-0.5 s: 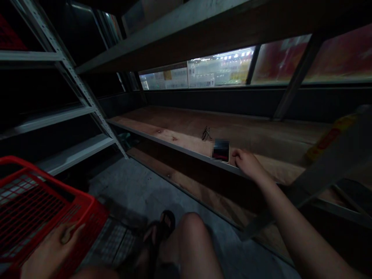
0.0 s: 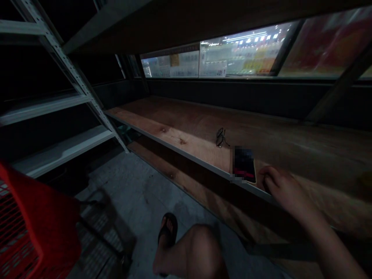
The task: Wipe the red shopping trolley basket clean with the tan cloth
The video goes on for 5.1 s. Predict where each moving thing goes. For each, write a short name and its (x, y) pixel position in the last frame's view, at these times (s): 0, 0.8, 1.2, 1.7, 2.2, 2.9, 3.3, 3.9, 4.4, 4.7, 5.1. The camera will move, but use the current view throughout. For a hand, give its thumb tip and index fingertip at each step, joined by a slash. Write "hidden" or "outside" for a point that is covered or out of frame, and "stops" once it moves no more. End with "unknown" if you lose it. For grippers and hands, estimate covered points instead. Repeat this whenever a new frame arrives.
tan cloth: hidden outside outside (92, 243) outside hidden hidden hidden hidden hidden hidden
right hand: (265, 176)/(260, 175) outside outside outside outside outside unknown

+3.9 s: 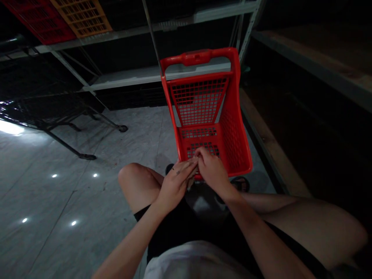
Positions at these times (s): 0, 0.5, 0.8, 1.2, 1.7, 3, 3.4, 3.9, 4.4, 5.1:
red shopping trolley: (205, 118) (205, 119) (205, 119) (204, 116) (205, 111) (200, 111) (198, 112) (197, 109) (195, 120) (192, 111)
tan cloth: (191, 178) (207, 173) (209, 170) (202, 178) (229, 172) (228, 145) (217, 143) (216, 142) (217, 114) (211, 145)
left hand: (186, 173)/(196, 159) (205, 177)/(202, 158) (189, 166)/(207, 153) (192, 168)/(197, 169) (202, 156)/(202, 161) (208, 164)/(204, 165) (195, 164)/(194, 164) (219, 167)/(212, 160) (218, 172)/(218, 161) (212, 171)/(207, 163)
right hand: (198, 157)/(193, 156) (226, 150)/(220, 149) (206, 178)/(207, 155) (199, 183)/(189, 173) (231, 167)/(222, 161) (235, 146)/(223, 139) (222, 140)/(212, 137) (222, 141)/(209, 136) (217, 112)/(211, 112) (214, 147)/(202, 139)

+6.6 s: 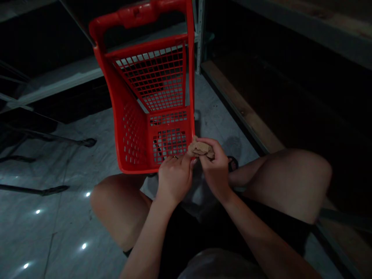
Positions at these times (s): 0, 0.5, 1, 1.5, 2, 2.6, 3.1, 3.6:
red shopping trolley: (152, 91) (152, 90) (165, 94) (172, 81) (170, 87) (159, 90) (148, 93) (139, 100)
tan cloth: (201, 150) (202, 151) (210, 154) (220, 144) (246, 119) (223, 140) (219, 147) (218, 149)
left hand: (192, 159)/(190, 157) (152, 169)/(157, 162) (192, 156)/(197, 145) (206, 140)/(202, 143) (203, 145)/(199, 148) (209, 142)/(203, 144) (211, 140)/(206, 141) (211, 140)/(207, 142)
right hand: (200, 153)/(197, 140) (197, 155)/(200, 145) (208, 151)/(214, 148) (218, 138)/(220, 135) (242, 119)/(246, 114) (221, 135)/(224, 130) (213, 144)/(214, 140) (210, 144)/(214, 141)

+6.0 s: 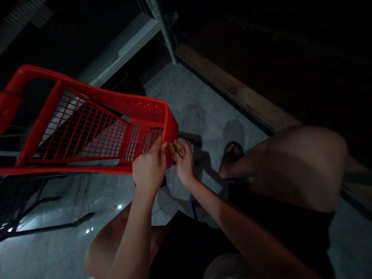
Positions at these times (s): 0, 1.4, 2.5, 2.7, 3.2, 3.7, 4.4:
red shopping trolley: (93, 132) (89, 144) (55, 161) (61, 157) (69, 151) (75, 147) (71, 148)
tan cloth: hidden (176, 141) (175, 168) (175, 174) (178, 151) (178, 141) (179, 122)
left hand: (163, 145)/(160, 140) (161, 148)/(158, 144) (134, 169)/(133, 152) (135, 176)/(140, 170) (147, 153)/(150, 150) (151, 134)/(153, 133) (122, 148)/(126, 142)

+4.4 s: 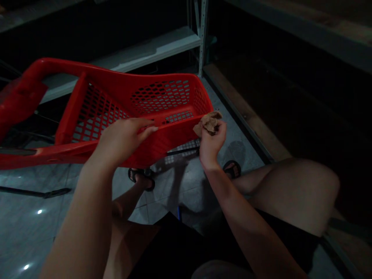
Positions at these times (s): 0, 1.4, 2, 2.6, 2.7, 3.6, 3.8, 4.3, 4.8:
red shopping trolley: (116, 112) (120, 130) (129, 127) (131, 131) (130, 129) (135, 117) (133, 118) (118, 116) (112, 114)
tan cloth: (209, 124) (187, 146) (198, 141) (212, 139) (189, 155) (179, 142) (176, 138) (162, 131) (143, 135)
left hand: (157, 129)/(158, 124) (168, 137)/(170, 131) (174, 135)/(175, 130) (173, 141)/(175, 132) (173, 141)/(175, 132) (155, 145)/(163, 129) (133, 146)/(142, 133) (116, 139)/(126, 128) (124, 142)/(126, 129)
right hand: (202, 129)/(208, 126) (186, 146)/(187, 142) (196, 139)/(200, 135) (208, 137)/(210, 136) (188, 153)/(190, 151) unknown

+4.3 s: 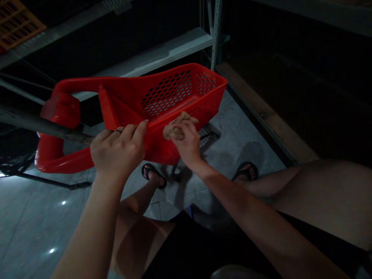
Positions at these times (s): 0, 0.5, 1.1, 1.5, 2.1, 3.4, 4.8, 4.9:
red shopping trolley: (139, 112) (135, 110) (143, 114) (139, 107) (151, 111) (165, 116) (119, 132) (125, 121)
tan cloth: (178, 127) (161, 130) (199, 105) (176, 112) hidden hidden (151, 155) (127, 135)
left hand: (138, 133)/(146, 123) (145, 136)/(146, 125) (152, 136)/(151, 125) (175, 142)/(164, 111) (170, 132)/(163, 120) unknown
right hand: (174, 134)/(171, 128) (159, 133)/(153, 125) (203, 108)/(193, 100) (165, 124)/(157, 109) (168, 114)/(165, 119) (162, 130)/(170, 135) (165, 136)/(157, 133) (178, 127)/(169, 127)

